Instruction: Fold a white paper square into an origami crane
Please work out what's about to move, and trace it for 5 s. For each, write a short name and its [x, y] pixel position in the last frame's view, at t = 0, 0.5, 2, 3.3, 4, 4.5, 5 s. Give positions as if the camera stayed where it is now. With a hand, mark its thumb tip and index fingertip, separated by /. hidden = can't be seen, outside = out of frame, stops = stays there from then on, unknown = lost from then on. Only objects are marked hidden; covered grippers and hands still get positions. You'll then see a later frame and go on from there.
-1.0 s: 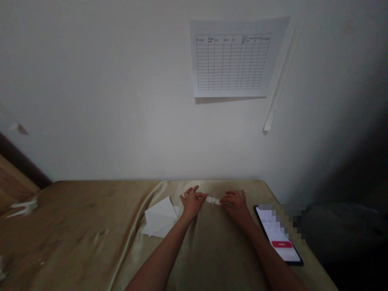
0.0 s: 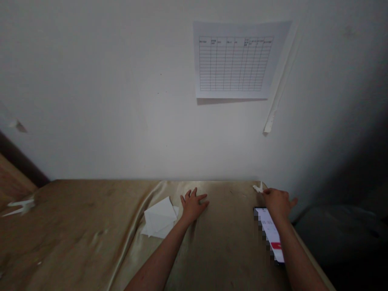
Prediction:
white paper square: [161, 214] [161, 214] [163, 215] [165, 212] [211, 201] [209, 202] [214, 208]
left hand: [208, 203]/[206, 196] [207, 206]/[206, 196] [171, 223]/[169, 213] [169, 212]/[168, 213] [211, 212]/[213, 211] [209, 213]/[209, 200] [213, 214]/[213, 199]
right hand: [262, 192]/[264, 193] [260, 194]/[261, 195] [228, 202]/[225, 197] [227, 203]/[225, 197] [229, 200]/[227, 193] [220, 207]/[216, 202] [218, 209]/[214, 199]

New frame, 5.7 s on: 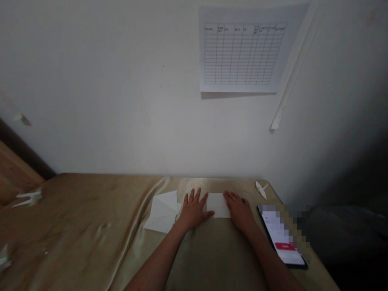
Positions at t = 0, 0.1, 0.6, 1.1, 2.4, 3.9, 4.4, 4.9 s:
left hand: [212, 213]/[208, 194] [211, 210]/[208, 194] [212, 208]/[216, 197] [212, 209]/[208, 193] [213, 219]/[214, 206] [210, 205]/[210, 201] [208, 206]/[211, 196] [210, 203]/[209, 188]
right hand: [230, 203]/[223, 194] [232, 204]/[223, 194] [222, 207]/[217, 197] [222, 207]/[229, 193] [221, 216]/[218, 205] [224, 204]/[223, 201] [224, 202]/[225, 198] [227, 199]/[226, 198]

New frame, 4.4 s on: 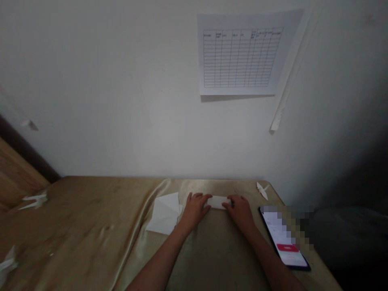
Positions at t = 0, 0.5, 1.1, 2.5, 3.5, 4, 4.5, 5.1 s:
left hand: [209, 207]/[212, 197] [211, 204]/[210, 190] [212, 206]/[214, 199] [211, 208]/[214, 203] stops

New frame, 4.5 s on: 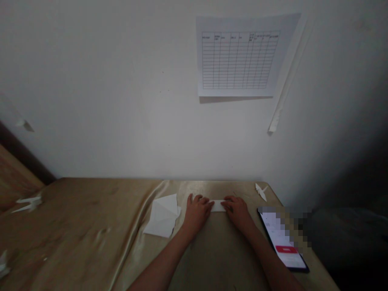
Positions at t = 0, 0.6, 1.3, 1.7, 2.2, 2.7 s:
left hand: [211, 207]/[215, 203] [214, 209]/[215, 204] [214, 211]/[213, 203] [210, 211]/[211, 202] [207, 212]/[210, 202] [204, 213]/[206, 198]

